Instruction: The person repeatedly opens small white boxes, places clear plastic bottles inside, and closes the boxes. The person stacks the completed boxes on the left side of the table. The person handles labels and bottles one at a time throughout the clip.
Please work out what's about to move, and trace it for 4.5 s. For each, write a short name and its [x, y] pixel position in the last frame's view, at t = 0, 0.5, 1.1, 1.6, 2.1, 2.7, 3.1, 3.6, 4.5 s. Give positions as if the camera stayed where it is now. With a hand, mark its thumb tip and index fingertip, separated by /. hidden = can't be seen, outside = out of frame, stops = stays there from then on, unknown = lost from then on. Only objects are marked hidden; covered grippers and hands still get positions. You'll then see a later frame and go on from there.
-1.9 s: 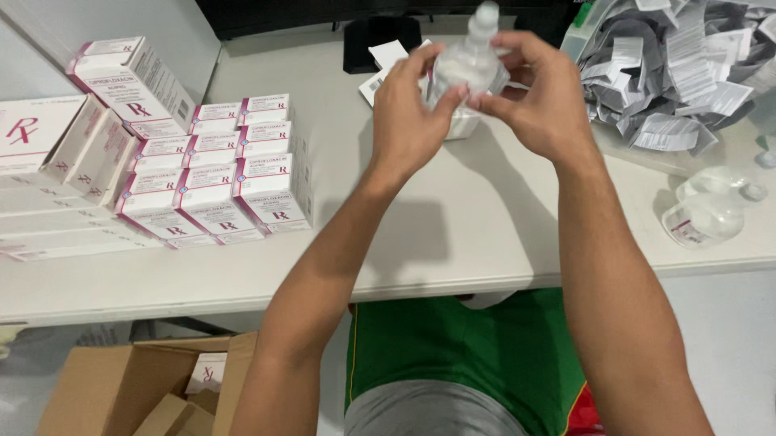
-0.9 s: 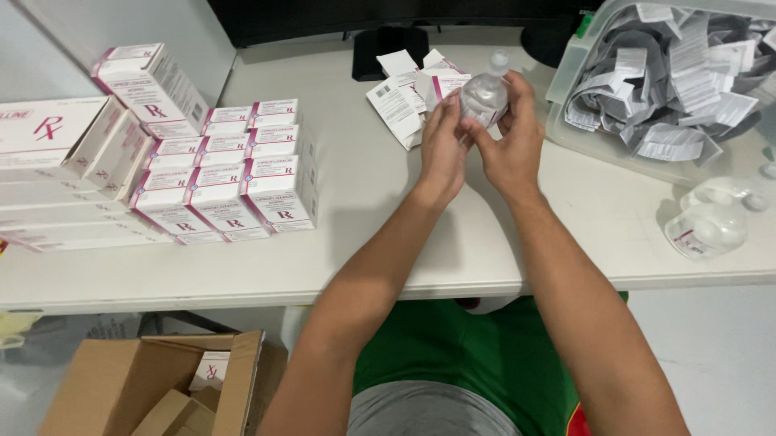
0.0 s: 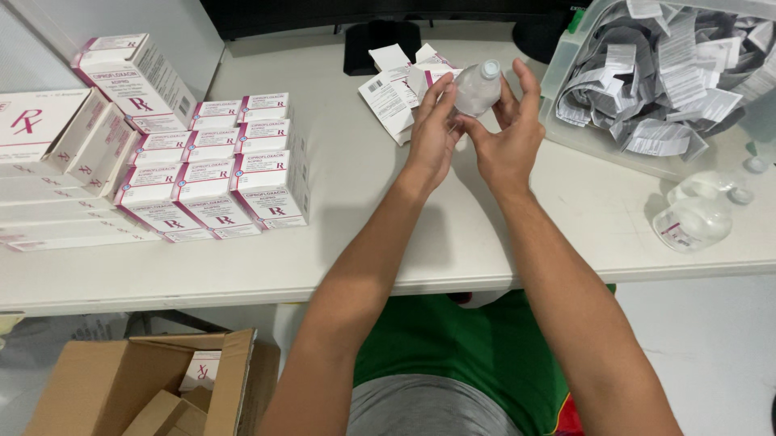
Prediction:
clear plastic bottle: [477, 91] [471, 93] [465, 90] [469, 90] [503, 86] [557, 60] [522, 74] [528, 72] [500, 80]
white and pink Rx box: [430, 84] [430, 84] [430, 84] [430, 84] [452, 93] [454, 82] [451, 83] [482, 95] [497, 102]
folded paper leaflet: hidden hidden hidden hidden [487, 92] [537, 70] [506, 88] [510, 84] hidden
left hand: [443, 86]/[456, 75] [463, 94]/[460, 79] [459, 93]/[451, 79] [463, 91]/[458, 76] [437, 94]/[414, 90] [467, 116]/[426, 82] [468, 114]/[424, 79] [473, 131]/[452, 81] [491, 143]/[456, 101]
right hand: [456, 117]/[512, 63] [455, 118]/[512, 62] [457, 116]/[500, 63] [457, 112]/[502, 58] [495, 94]/[495, 94] [546, 83]/[546, 61] [510, 97]/[525, 68] [510, 92]/[529, 67] [485, 104]/[518, 72]

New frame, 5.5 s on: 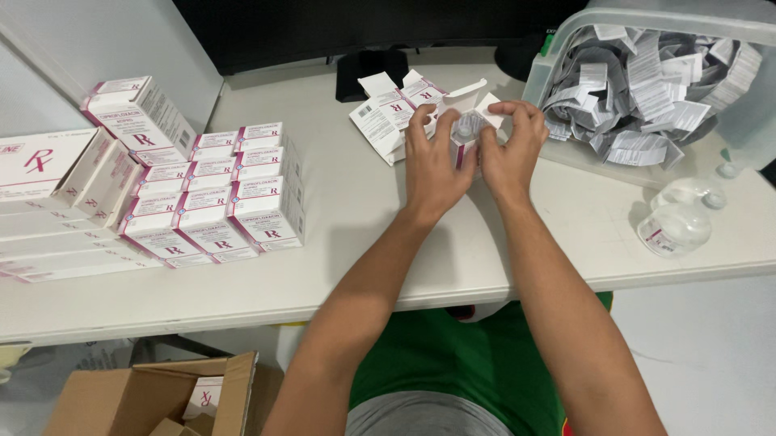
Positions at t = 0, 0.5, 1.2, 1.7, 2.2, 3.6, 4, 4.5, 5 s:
clear plastic bottle: [467, 127] [465, 137] [469, 145] [472, 152] hidden hidden hidden hidden hidden
white and pink Rx box: [466, 143] [468, 146] [467, 158] [468, 166] [472, 175] [453, 167] [448, 175] [415, 185] [166, 145]
left hand: [474, 150]/[452, 113] [474, 149]/[451, 124] [460, 134]/[438, 120] [455, 144]/[443, 132] [458, 139]/[466, 133] [452, 127]/[455, 121] [458, 136]/[455, 135] [425, 164]/[425, 147] [156, 128]/[131, 81]
right hand: [489, 130]/[493, 113] [487, 131]/[487, 124] [494, 111]/[491, 113] [497, 119]/[497, 115] [510, 119]/[499, 110] [485, 122]/[478, 121] [475, 151]/[481, 127] [440, 201]/[448, 144] [254, 146]/[220, 85]

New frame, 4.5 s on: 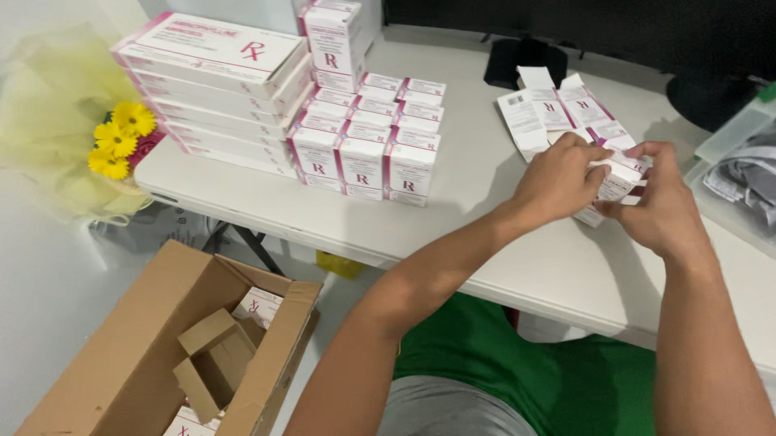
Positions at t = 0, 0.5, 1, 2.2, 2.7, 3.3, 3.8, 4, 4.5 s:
white and pink Rx box: [612, 182] [419, 57] [405, 22] [478, 43] stops
white and pink Rx box: [536, 116] [536, 116] [536, 116] [566, 123] [589, 126] [597, 115] [575, 145] [579, 161] [588, 177]
left hand: [603, 166]/[605, 149] [384, 42]/outside [371, 47]/outside [570, 116]/[533, 90] [611, 145]/[584, 86] [616, 148]/[587, 82] [597, 121]/[581, 94] [600, 127]/[586, 117] [612, 162]/[585, 97]
right hand: [597, 208]/[634, 155] [449, 90]/[456, 21] [451, 79]/[481, 12] [567, 164]/[607, 119] [568, 165]/[596, 126] [591, 151]/[677, 100] [632, 129]/[633, 104] [628, 130]/[624, 119] [659, 121]/[658, 113]

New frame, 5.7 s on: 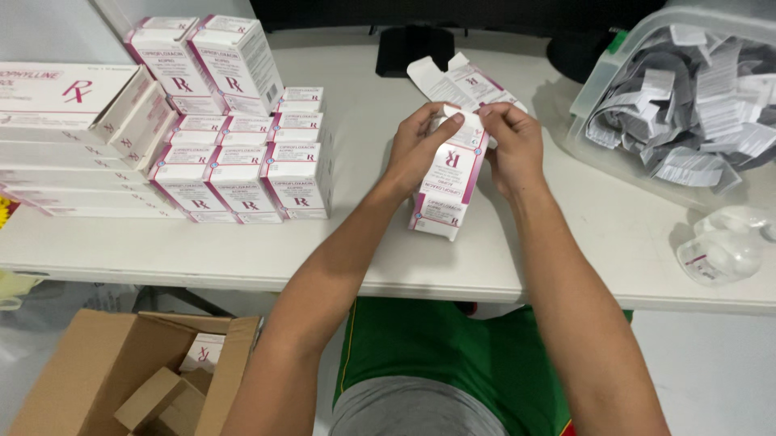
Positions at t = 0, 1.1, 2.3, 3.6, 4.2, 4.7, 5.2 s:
white and pink Rx box: [451, 167] [449, 172] [454, 173] [470, 163] [477, 168] stops
left hand: [459, 119]/[463, 113] [447, 114]/[456, 120] [447, 115]/[450, 124] [463, 126]/[459, 105] [468, 129]/[468, 113] [465, 129]/[469, 121] [467, 134]/[461, 113]
right hand: [486, 112]/[481, 116] [465, 120]/[467, 127] [467, 120]/[465, 124] [492, 105]/[492, 111] [497, 104]/[497, 112] [487, 112]/[490, 119] [500, 102]/[484, 120]

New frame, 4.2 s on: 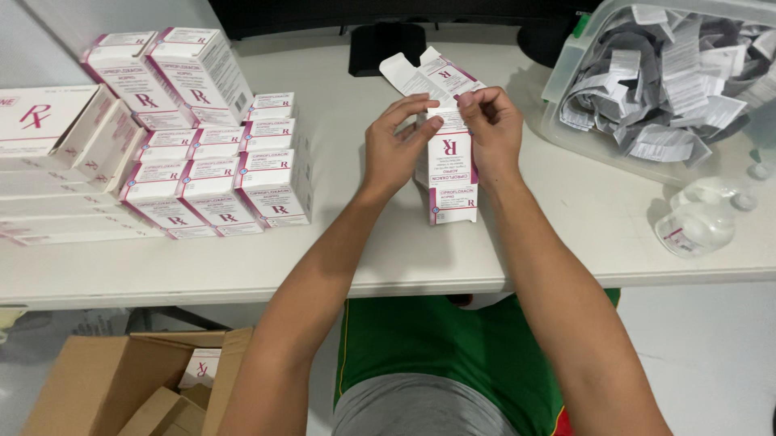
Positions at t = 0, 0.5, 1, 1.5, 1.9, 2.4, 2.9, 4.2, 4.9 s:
white and pink Rx box: [451, 160] [455, 163] [446, 163] [402, 78] [453, 95] [421, 126] [419, 124] [430, 137] [418, 134]
left hand: [438, 121]/[437, 105] [435, 122]/[439, 114] [439, 126]/[431, 106] [357, 93]/[380, 89] [425, 117]/[395, 75] [429, 114]/[422, 88] [394, 93]/[389, 95] [423, 123]/[411, 112] [415, 129]/[401, 93]
right hand: [465, 95]/[467, 103] [456, 104]/[460, 110] [468, 92]/[454, 111] [419, 146]/[448, 94] [444, 123]/[480, 79] [418, 159]/[437, 96] [427, 139]/[453, 106] [458, 109]/[456, 98] [432, 135]/[447, 106]

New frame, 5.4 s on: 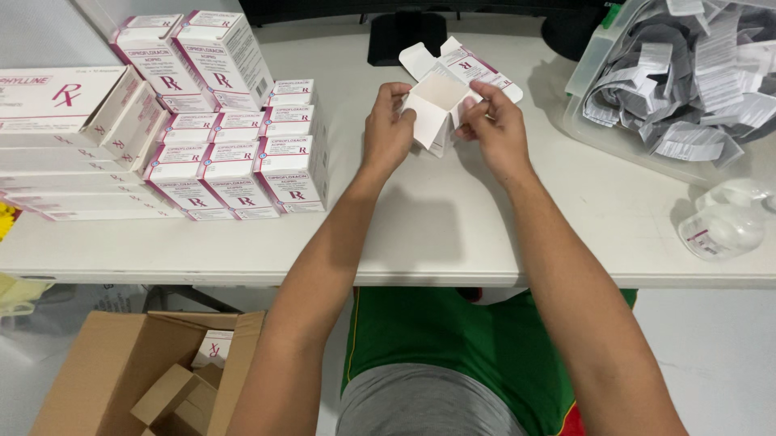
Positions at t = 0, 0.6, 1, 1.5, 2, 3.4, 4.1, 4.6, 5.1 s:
white and pink Rx box: [435, 114] [430, 130] [430, 138] [450, 122] [452, 108] stops
folded paper leaflet: hidden hidden hidden hidden hidden hidden [488, 192] [490, 189] [512, 185]
folded paper leaflet: hidden hidden hidden hidden hidden hidden [591, 168] [665, 52] hidden
left hand: [411, 108]/[408, 86] [423, 93]/[413, 88] [384, 82]/[390, 88] [375, 83]/[398, 104] [394, 91]/[393, 97] [458, 120]/[450, 120] [485, 156]/[485, 164] [489, 158]/[486, 164] [487, 176]/[494, 164]
right hand: [465, 103]/[467, 90] [452, 120]/[472, 86] [432, 152]/[464, 73] [448, 153]/[461, 114] [553, 81]/[576, 73] [571, 83]/[585, 44] [614, 158]/[624, 144] [641, 104]/[689, 71] [519, 200]/[533, 160]

